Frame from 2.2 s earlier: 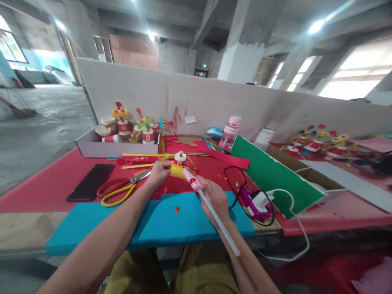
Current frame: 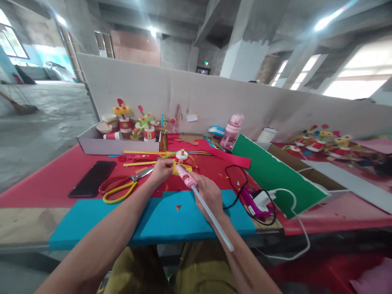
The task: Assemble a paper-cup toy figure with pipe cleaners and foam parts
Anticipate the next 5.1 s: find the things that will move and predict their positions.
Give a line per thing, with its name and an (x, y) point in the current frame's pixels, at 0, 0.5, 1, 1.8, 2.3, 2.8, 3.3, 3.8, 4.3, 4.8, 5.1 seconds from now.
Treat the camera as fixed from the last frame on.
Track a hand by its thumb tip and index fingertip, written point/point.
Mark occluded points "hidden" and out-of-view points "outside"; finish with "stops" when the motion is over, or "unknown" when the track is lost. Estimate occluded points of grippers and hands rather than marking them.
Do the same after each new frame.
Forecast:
pink hot glue gun: (187, 178) (185, 178) (199, 175) (210, 156) (203, 158) (209, 161) stops
left hand: (176, 168)/(176, 170) (177, 169)/(176, 172) (178, 169)/(179, 167) (180, 169)/(181, 165) (179, 167)/(179, 161) (177, 165)/(177, 160) (182, 169)/(181, 165) (183, 170)/(183, 164) (179, 167)/(181, 164) (177, 167)/(179, 163) (175, 165)/(174, 161)
right hand: (193, 184)/(191, 173) (191, 184)/(188, 172) (201, 184)/(200, 173) (207, 157)/(209, 160) (204, 157)/(203, 156) (194, 163)/(193, 160) (185, 169)/(184, 166) (186, 168)/(186, 166) (186, 169)/(185, 166) (189, 165)/(189, 165) (190, 164)/(189, 162)

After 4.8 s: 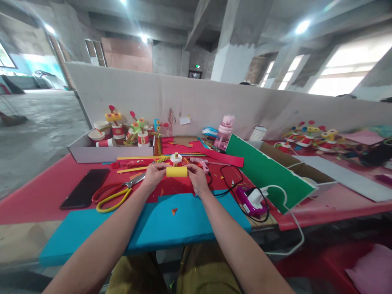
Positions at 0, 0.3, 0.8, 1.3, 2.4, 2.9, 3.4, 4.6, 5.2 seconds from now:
yellow paper tube: (177, 171) (174, 168) (173, 165) (181, 167) (175, 170) (175, 170) (177, 172) (170, 165) (181, 173)
right hand: (183, 168)/(183, 168) (184, 167)/(183, 165) (176, 173)/(175, 167) (179, 169)/(178, 164) (187, 164)/(178, 166) (183, 169)/(179, 168) (179, 173)/(177, 171) (175, 177)/(176, 160) (174, 178)/(176, 171)

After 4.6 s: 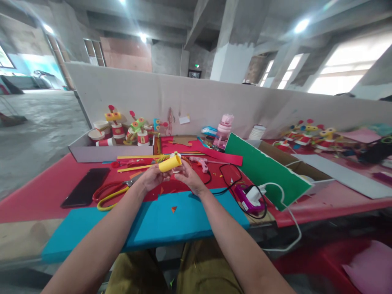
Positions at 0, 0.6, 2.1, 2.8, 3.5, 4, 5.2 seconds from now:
yellow paper tube: (170, 163) (180, 171) (170, 166) (175, 173) (174, 174) (172, 176) (172, 177)
left hand: (168, 169)/(170, 167) (172, 165)/(172, 162) (165, 164)/(162, 162) (171, 173)/(168, 172) (170, 175)/(171, 168) (170, 178)/(173, 174) (171, 179)/(173, 176)
right hand: (174, 175)/(175, 158) (173, 176)/(176, 170) (185, 164)/(180, 167) (183, 174)/(181, 173) (182, 174)/(179, 173) (179, 175)/(176, 170) (182, 176)/(173, 173)

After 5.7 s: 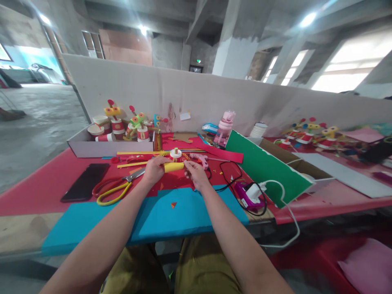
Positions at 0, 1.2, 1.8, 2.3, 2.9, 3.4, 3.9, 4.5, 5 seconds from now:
yellow paper tube: (174, 167) (181, 162) (179, 166) (188, 177) (190, 178) (191, 179) (191, 178) (192, 179) (180, 155)
scissors with red and yellow handles: (121, 185) (121, 185) (124, 184) (137, 195) (157, 211) (166, 208) (166, 208) (167, 209) (150, 151)
left hand: (165, 168)/(173, 164) (176, 166)/(173, 168) (115, 190)/(120, 181) unknown
right hand: (184, 162)/(182, 165) (181, 164)/(181, 165) (180, 166)/(178, 166) (188, 180)/(189, 176) (189, 181)/(190, 175) (190, 180)/(190, 178) (189, 180)/(189, 175) (190, 180)/(190, 175) (190, 149)/(186, 153)

